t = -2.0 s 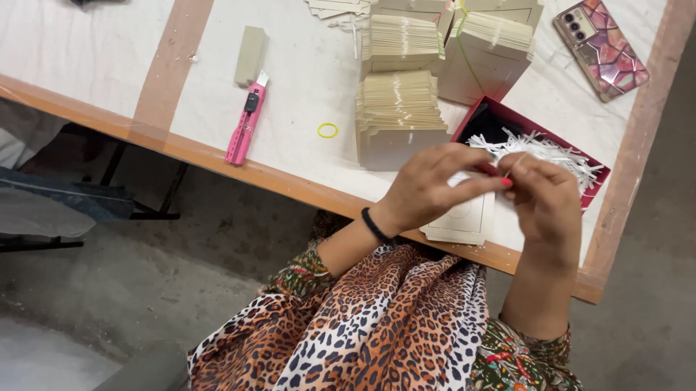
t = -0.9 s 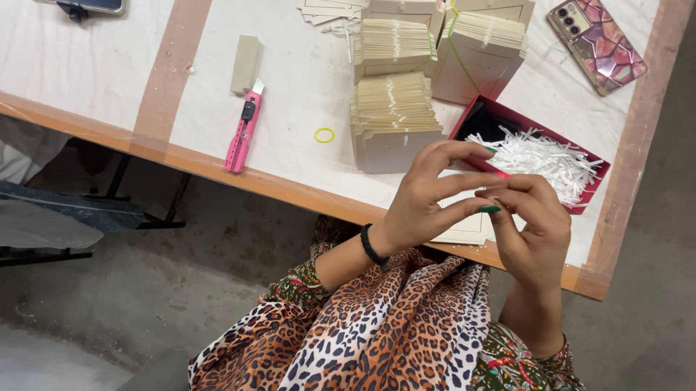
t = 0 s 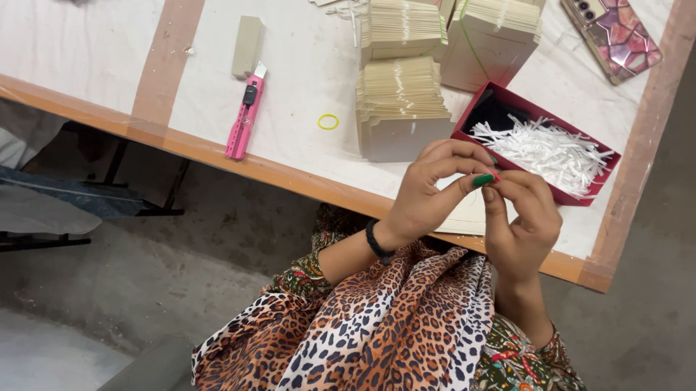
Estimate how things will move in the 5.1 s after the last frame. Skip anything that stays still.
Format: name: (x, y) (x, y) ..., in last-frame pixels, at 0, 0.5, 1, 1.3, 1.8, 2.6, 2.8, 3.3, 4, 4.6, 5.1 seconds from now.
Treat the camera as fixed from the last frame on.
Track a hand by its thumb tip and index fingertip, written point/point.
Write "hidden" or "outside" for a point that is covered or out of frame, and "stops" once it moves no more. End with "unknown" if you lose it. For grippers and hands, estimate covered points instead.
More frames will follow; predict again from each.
cream card with punched holes: (463, 211) (463, 211) (463, 211) (471, 204) (505, 174) (505, 174) (507, 170) (515, 171) (506, 157) (510, 132) (501, 133)
short white ribbon: (498, 174) (484, 192) hidden hidden hidden hidden hidden hidden hidden hidden hidden
left hand: (482, 180)/(489, 173) (458, 159)/(462, 135) (468, 173)/(478, 137) (478, 174)/(491, 149) (475, 185)/(489, 170) (474, 185)/(485, 164) (473, 185)/(481, 173) (480, 199)/(486, 194) (487, 217)/(500, 211) (509, 198)/(514, 175) (506, 187)/(502, 175)
right hand: (485, 186)/(491, 180) (472, 171)/(474, 169) (480, 164)/(482, 161) (521, 178)/(520, 173) (496, 182)/(502, 181) (504, 183)/(510, 177) (513, 180)/(519, 176) (521, 187)/(521, 185) (526, 192)/(521, 187) (536, 193)/(529, 190) (519, 198)/(518, 196)

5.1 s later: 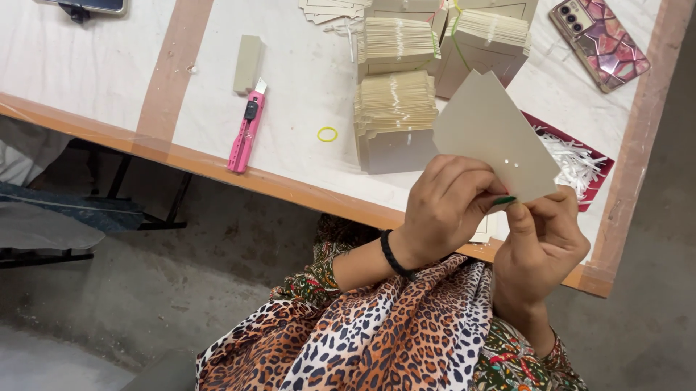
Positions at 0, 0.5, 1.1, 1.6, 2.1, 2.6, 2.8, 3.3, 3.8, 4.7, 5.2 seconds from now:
cream card with punched holes: (495, 141) (519, 163) (542, 158) (546, 165) (555, 170) (552, 178) (549, 178) (530, 142) (520, 128) (493, 140) (518, 160)
short white ribbon: hidden (503, 200) (508, 200) hidden hidden hidden hidden (530, 203) hidden hidden (499, 203)
left hand: (500, 194)/(495, 182) (485, 193)/(485, 186) (470, 188)/(482, 184) (490, 200)/(491, 190) (483, 203)/(502, 184) (490, 210)/(501, 194) (492, 216)/(506, 202) (488, 213)/(510, 197) (513, 198)/(516, 179) (496, 190)/(488, 183) (486, 195)/(482, 194)
right hand: (514, 204)/(513, 203) (511, 207)/(509, 201) (519, 206)/(516, 202) (503, 208)/(505, 206) (526, 202)/(526, 201) (534, 199)/(529, 204) (535, 200)/(533, 206) (530, 209)/(526, 201) (539, 197)/(525, 200) (513, 202)/(507, 199) (519, 203)/(515, 203)

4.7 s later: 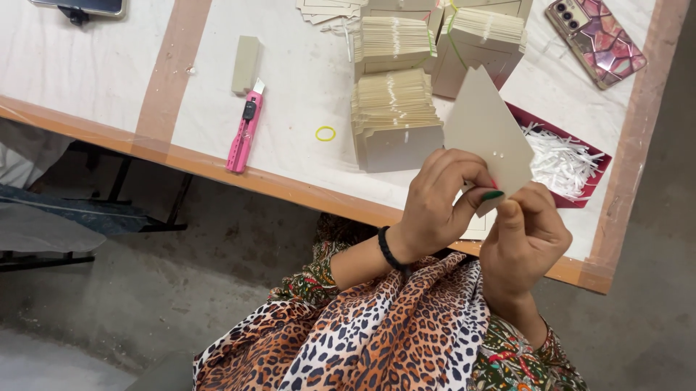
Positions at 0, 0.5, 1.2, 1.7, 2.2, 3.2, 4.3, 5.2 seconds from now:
cream card with punched holes: (487, 138) (513, 158) (514, 157) (525, 162) (521, 164) (518, 179) (515, 178) (501, 169)
short white ribbon: hidden (495, 201) (499, 198) hidden hidden (503, 225) (506, 225) (515, 220)
left hand: (491, 188)/(484, 181) (482, 193)/(478, 193) (493, 205)/(493, 186) (494, 209)/(495, 194) (492, 209)/(494, 198) (495, 232)/(499, 214) (491, 222)/(489, 212) (497, 226)/(500, 209)
right hand: (509, 199)/(503, 197) (515, 200)/(511, 201) (521, 196)/(510, 195) (525, 197)/(516, 195) (522, 205)/(512, 193) (530, 231)/(513, 202) (533, 228)/(518, 207) (546, 218)/(523, 211)

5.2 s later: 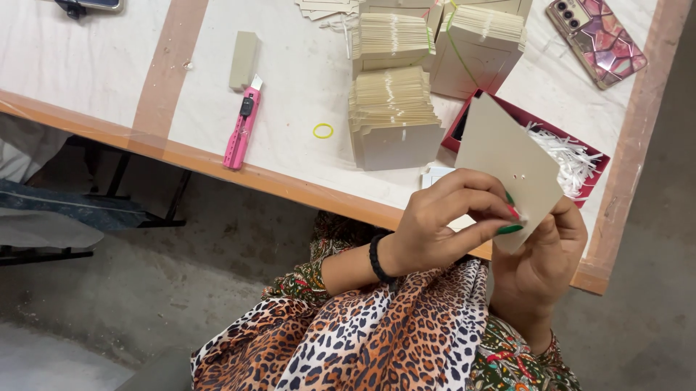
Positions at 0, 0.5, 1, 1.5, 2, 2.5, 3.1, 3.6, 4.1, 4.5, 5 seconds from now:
cream card with punched holes: (509, 168) (513, 164) (520, 172) (522, 171) (525, 181) (483, 211) (484, 178) (481, 180) (469, 186) (437, 164) (456, 152)
short white ribbon: (522, 222) (520, 218) (520, 216) (520, 213) hidden hidden (511, 205) (504, 201) hidden hidden hidden
left hand: (503, 227)/(507, 210) (511, 228)/(510, 213) (503, 216)/(494, 208) (502, 217)/(504, 210) (494, 213)/(496, 206) (506, 212)/(496, 200) (493, 194)/(495, 190) (494, 194)/(495, 188) (508, 205)/(501, 198) (494, 195)/(483, 187) (486, 197)/(479, 189)
right hand: (553, 219)/(530, 211) (543, 224)/(526, 223) (545, 228)/(524, 224) (551, 229)/(530, 226) (531, 227)/(523, 227) (531, 215)/(523, 212) (540, 220)/(523, 203) (537, 211)/(524, 202) (540, 198)/(529, 181) (513, 202)/(519, 191) (500, 201)/(511, 197)

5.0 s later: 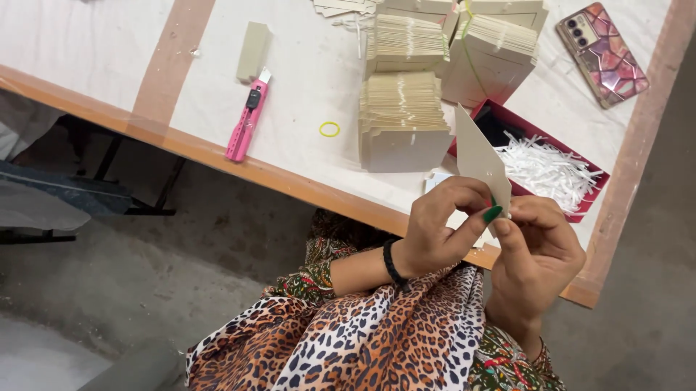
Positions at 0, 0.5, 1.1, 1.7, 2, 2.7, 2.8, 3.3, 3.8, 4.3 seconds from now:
cream card with punched holes: (482, 168) (451, 179) (412, 148) stops
short white ribbon: hidden hidden hidden hidden hidden (518, 144) (525, 145) (514, 195) (507, 202) hidden
left hand: (487, 213)/(481, 204) (474, 197)/(469, 184) (404, 161)/(353, 111) (408, 161)/(352, 109) (401, 170)/(347, 115) (419, 171)/(409, 146) (448, 178)/(453, 164) (498, 213)/(504, 200) (494, 206)/(501, 197) (493, 207)/(496, 202)
right hand: (501, 217)/(512, 214) (495, 188)/(503, 190) (425, 139)/(448, 116) (451, 138)/(460, 107) (493, 140)/(495, 131) (522, 142)/(525, 144) (526, 151)/(533, 148) (512, 197)/(538, 190) (510, 208)/(531, 201) (493, 212)/(499, 198)

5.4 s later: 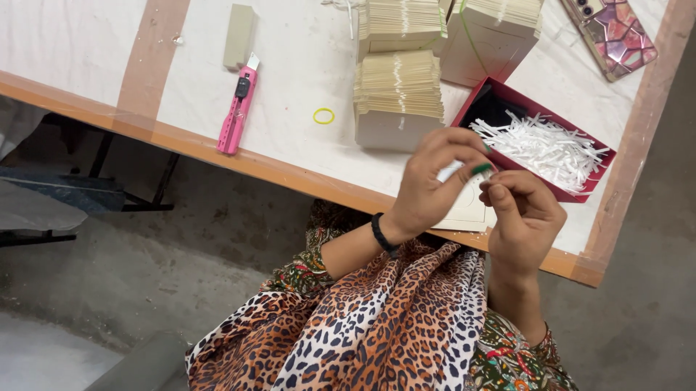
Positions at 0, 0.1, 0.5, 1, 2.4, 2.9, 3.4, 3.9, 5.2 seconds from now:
cream card with punched holes: (462, 203) (462, 203) (462, 203) (462, 203) (512, 185) (518, 179) (507, 140) (504, 130) (517, 169)
short white ribbon: (487, 179) (485, 190) (468, 178) (452, 166) (494, 193) hidden hidden hidden (501, 195)
left hand: (481, 167)/(482, 162) (461, 144)/(459, 141) (479, 176)/(479, 169) (441, 157)/(447, 141) (475, 195)/(483, 181) (476, 194)/(491, 178) (479, 206)/(498, 196) (498, 187)/(498, 169) (489, 192)/(495, 184)
right hand: (497, 185)/(497, 181) (499, 185)/(496, 189) (486, 183)/(484, 177) (462, 167)/(461, 161) (499, 194)/(504, 193) (512, 188)/(513, 188) (531, 191)/(522, 188) (511, 195)/(506, 185) (503, 202)/(507, 194)

